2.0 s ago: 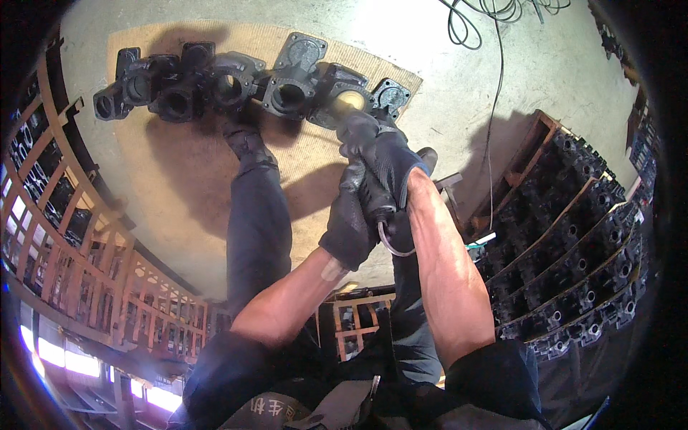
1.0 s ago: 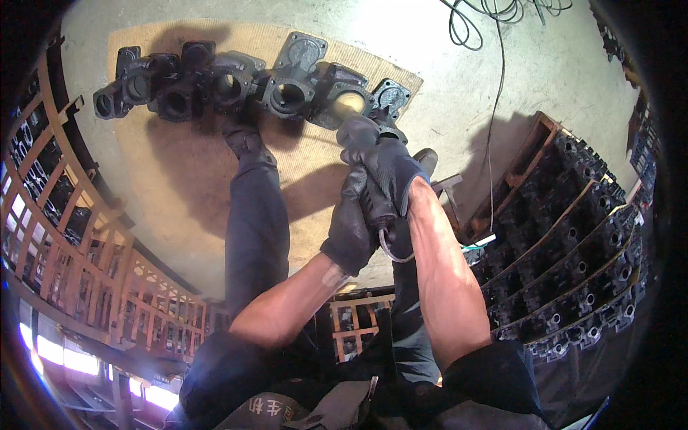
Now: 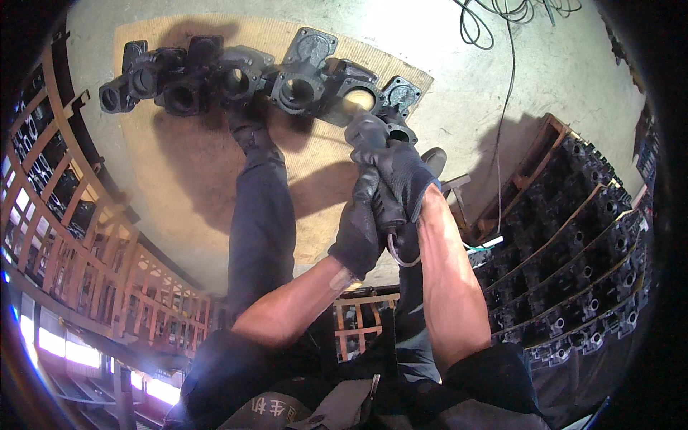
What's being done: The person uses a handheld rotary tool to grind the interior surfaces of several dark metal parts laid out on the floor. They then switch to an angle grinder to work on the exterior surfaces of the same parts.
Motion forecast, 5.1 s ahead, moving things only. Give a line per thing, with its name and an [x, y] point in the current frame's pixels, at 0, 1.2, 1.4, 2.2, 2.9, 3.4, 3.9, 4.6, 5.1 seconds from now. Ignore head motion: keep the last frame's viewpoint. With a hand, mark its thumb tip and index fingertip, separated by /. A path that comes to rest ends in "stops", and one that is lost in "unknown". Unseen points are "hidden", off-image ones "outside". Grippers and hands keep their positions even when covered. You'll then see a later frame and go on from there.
corded handheld rotary grinder: [380, 180] [376, 169] [373, 156] [374, 155] [340, 191] [309, 174] [302, 168] [306, 173] [303, 158]
left hand: [367, 172]/[392, 172] [361, 161]/[380, 166] [359, 148]/[383, 155] [364, 147]/[388, 148] [330, 192]/[354, 192] [299, 173]/[323, 178] [288, 161]/[312, 164] [289, 176]/[315, 176] [288, 154]/[315, 154]
right hand: [359, 155]/[365, 150] [358, 134]/[357, 143] [357, 126]/[356, 133] [358, 122]/[356, 131] [324, 176]/[329, 174] [294, 150]/[302, 158] [286, 145]/[294, 151] [288, 152]/[299, 157] [284, 132]/[296, 139]

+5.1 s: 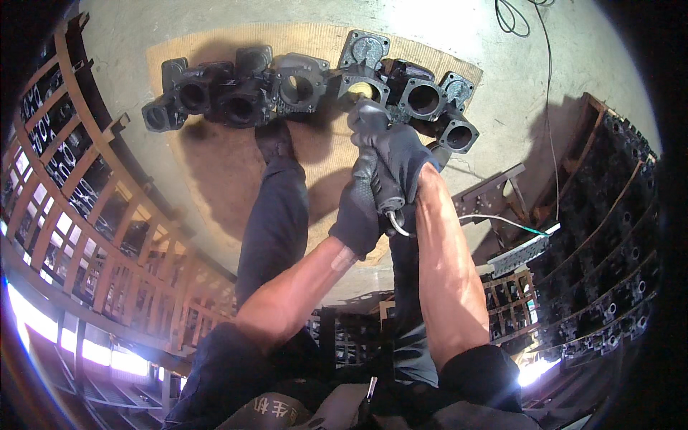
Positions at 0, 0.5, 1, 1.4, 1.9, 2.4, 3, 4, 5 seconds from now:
corded handheld rotary grinder: [380, 161] [379, 173] [381, 158] [381, 166] [380, 155] [384, 170] [380, 162] [380, 160] [386, 178]
left hand: [367, 158]/[391, 156] [362, 168]/[387, 166] [365, 149]/[394, 144] [365, 160]/[396, 154] [367, 151]/[397, 144] [367, 164]/[397, 158] [364, 158]/[393, 152] [365, 153]/[393, 148] [367, 177]/[399, 175]
right hand: [357, 136]/[367, 143] [357, 144]/[366, 156] [367, 129]/[367, 130] [366, 128]/[367, 140] [366, 123]/[366, 129] [366, 136]/[366, 150] [364, 121]/[363, 141] [363, 120]/[361, 136] [365, 159]/[378, 163]

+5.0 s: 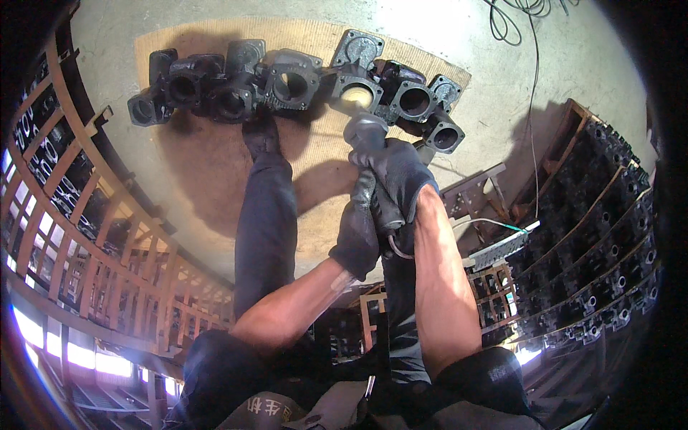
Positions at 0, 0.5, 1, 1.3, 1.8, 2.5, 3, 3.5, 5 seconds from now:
corded handheld rotary grinder: [378, 177] [372, 155] [375, 170] [372, 155] [375, 170] [373, 156] [375, 168] [361, 168] [304, 163]
left hand: [362, 177]/[392, 175] [355, 151]/[381, 148] [357, 165]/[385, 162] [355, 148]/[384, 142] [359, 164]/[388, 160] [361, 149]/[390, 146] [359, 161]/[383, 158] [351, 163]/[373, 175] [291, 162]/[324, 155]
right hand: [359, 159]/[370, 163] [355, 123]/[359, 134] [361, 127]/[360, 153] [354, 125]/[356, 126] [358, 137]/[356, 150] [361, 126]/[360, 136] [358, 140]/[358, 147] [352, 130]/[347, 149] [283, 140]/[296, 151]

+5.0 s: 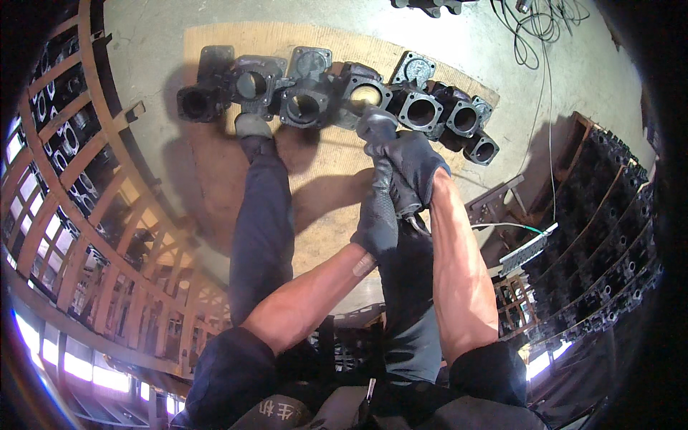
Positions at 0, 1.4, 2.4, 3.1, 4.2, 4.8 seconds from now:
corded handheld rotary grinder: [391, 167] [370, 159] [375, 161] [386, 157] [382, 147] [385, 160]
left hand: [382, 164]/[406, 161] [361, 152]/[377, 161] [375, 153]/[397, 166] [377, 159]/[399, 157] [370, 142]/[401, 142] [371, 155]/[402, 153]
right hand: [374, 143]/[380, 156] [531, 226]/[520, 220] [487, 265]/[488, 262] [390, 149]/[379, 156] [380, 123]/[362, 128] [379, 140]/[366, 142]

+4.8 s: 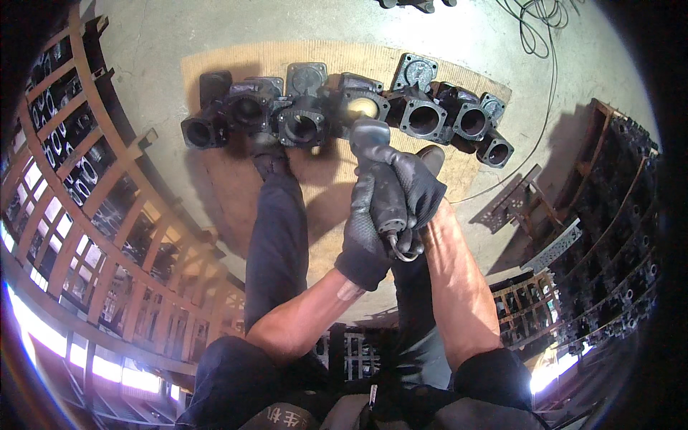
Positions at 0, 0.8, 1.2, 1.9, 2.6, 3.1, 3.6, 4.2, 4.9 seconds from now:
right hand: [373, 159]/[363, 159] [368, 157]/[362, 157] [370, 163]/[364, 163] [366, 157]/[360, 153] [366, 153]/[364, 154] [365, 166]/[364, 169] [362, 170]/[364, 175] [369, 160]/[367, 168] [367, 166]/[365, 171]

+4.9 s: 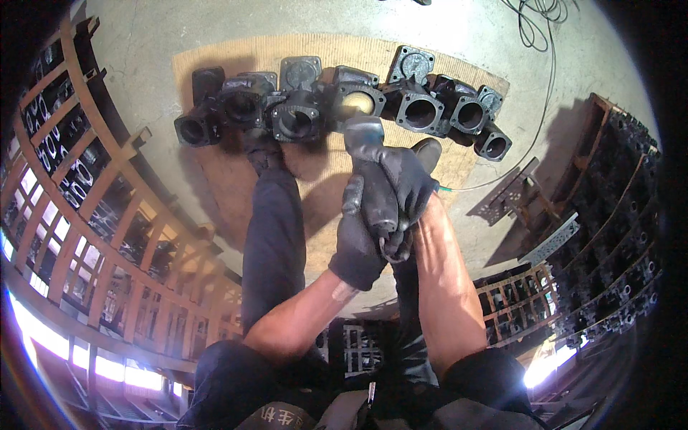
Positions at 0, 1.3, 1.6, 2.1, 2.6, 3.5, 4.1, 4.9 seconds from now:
corded handheld rotary grinder: [373, 176] [368, 159] [374, 175] [370, 161] [373, 183] [379, 184] [374, 181] [307, 198]
left hand: [351, 176]/[389, 174] [350, 158]/[389, 173] [348, 178]/[394, 168] [348, 158]/[389, 176] [349, 186]/[394, 190] [357, 187]/[392, 187] [358, 179]/[389, 188] [296, 203]/[321, 210]
right hand: [363, 161]/[361, 166] [355, 139]/[357, 149] [357, 161]/[362, 162] [360, 141]/[358, 144] [366, 160]/[359, 174] [367, 169]/[364, 170] [364, 161]/[353, 165] [292, 175]/[299, 186]

